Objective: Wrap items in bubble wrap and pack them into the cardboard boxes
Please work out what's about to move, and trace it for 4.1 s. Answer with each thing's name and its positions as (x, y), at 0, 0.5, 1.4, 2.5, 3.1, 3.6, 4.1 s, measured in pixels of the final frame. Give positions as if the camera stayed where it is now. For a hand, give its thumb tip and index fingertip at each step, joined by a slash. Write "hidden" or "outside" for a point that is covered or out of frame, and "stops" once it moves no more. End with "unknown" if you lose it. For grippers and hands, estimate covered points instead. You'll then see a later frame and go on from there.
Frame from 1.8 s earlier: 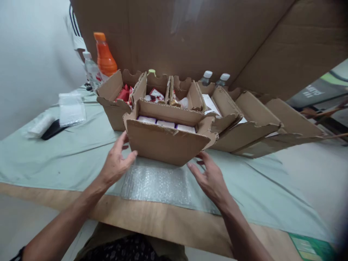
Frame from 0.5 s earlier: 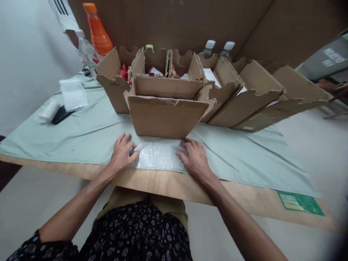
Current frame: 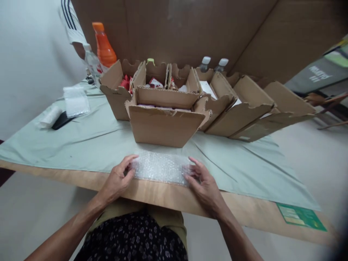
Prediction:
cardboard box with purple and white cartons: (165, 120) (165, 120) (165, 120) (132, 130) (148, 142) (105, 143) (79, 96)
long bubble wrap sheet: (161, 167) (185, 82) (172, 109) (133, 121) (141, 132) (101, 133) hidden
left hand: (135, 168)/(140, 158) (135, 116)/(138, 107) (159, 102)/(141, 106) (113, 149)/(95, 128) (125, 176)/(98, 148) (100, 172)/(86, 155) (92, 112)/(49, 103)
right hand: (185, 173)/(185, 157) (212, 121)/(207, 103) (187, 105)/(189, 110) (166, 148)/(169, 130) (177, 145)/(179, 131) (136, 143)/(144, 119) (131, 149)/(128, 139)

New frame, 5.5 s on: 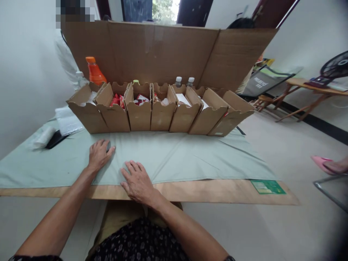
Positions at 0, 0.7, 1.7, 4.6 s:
left hand: (113, 147)/(112, 143) (111, 150)/(109, 146) (111, 150)/(110, 146) (154, 159)/(153, 132)
right hand: (120, 183)/(121, 170) (137, 161)/(135, 159) (132, 172)/(127, 172) (198, 137)/(195, 141)

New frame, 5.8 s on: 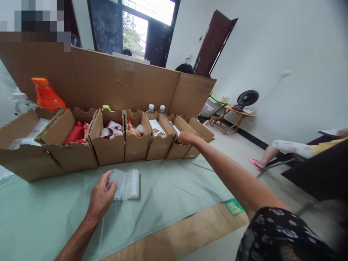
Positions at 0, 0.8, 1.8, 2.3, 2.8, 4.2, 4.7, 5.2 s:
bunch of small bubble wrap pieces: (125, 184) (126, 183) (123, 185) (125, 187) (124, 188) (122, 185) (111, 176) (125, 182)
left hand: (116, 180)/(113, 172) (114, 179)/(115, 180) (122, 183)/(121, 181) (122, 182)/(121, 182) (121, 182)/(120, 181) (119, 183)/(120, 179) (107, 174)/(114, 171) (116, 178)/(117, 174)
right hand: (174, 142)/(175, 139) (175, 139)/(177, 138) (148, 148)/(143, 144) unknown

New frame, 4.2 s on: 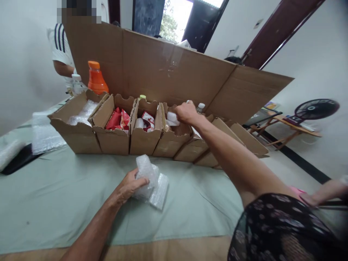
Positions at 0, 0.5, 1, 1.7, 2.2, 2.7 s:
bunch of small bubble wrap pieces: (151, 183) (142, 172) (154, 181) (153, 176) (157, 181) (156, 181)
left hand: (149, 181)/(148, 176) (142, 170)/(144, 166) (146, 175)/(145, 169) (143, 174)/(145, 168) (152, 178)/(150, 170) (149, 176)/(149, 169)
right hand: (178, 116)/(177, 115) (147, 187)/(143, 186) (146, 115)/(143, 116) (165, 167)/(165, 163) (153, 130)/(146, 129) (121, 126)/(119, 129)

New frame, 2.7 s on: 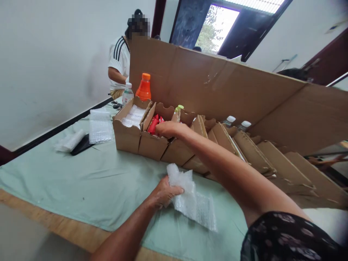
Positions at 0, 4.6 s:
bunch of small bubble wrap pieces: (190, 197) (87, 152)
left hand: (185, 190)/(181, 181) (122, 182)/(121, 162)

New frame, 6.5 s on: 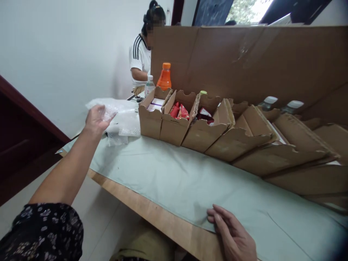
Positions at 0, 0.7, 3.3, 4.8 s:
long bubble wrap sheet: (107, 128) (136, 128) hidden (112, 129)
cardboard box with red and pink snack packets: (333, 170) (333, 170) (299, 199) (301, 193)
right hand: (214, 212)/(211, 206) (218, 221)/(209, 214) (324, 240)/(326, 233) unknown

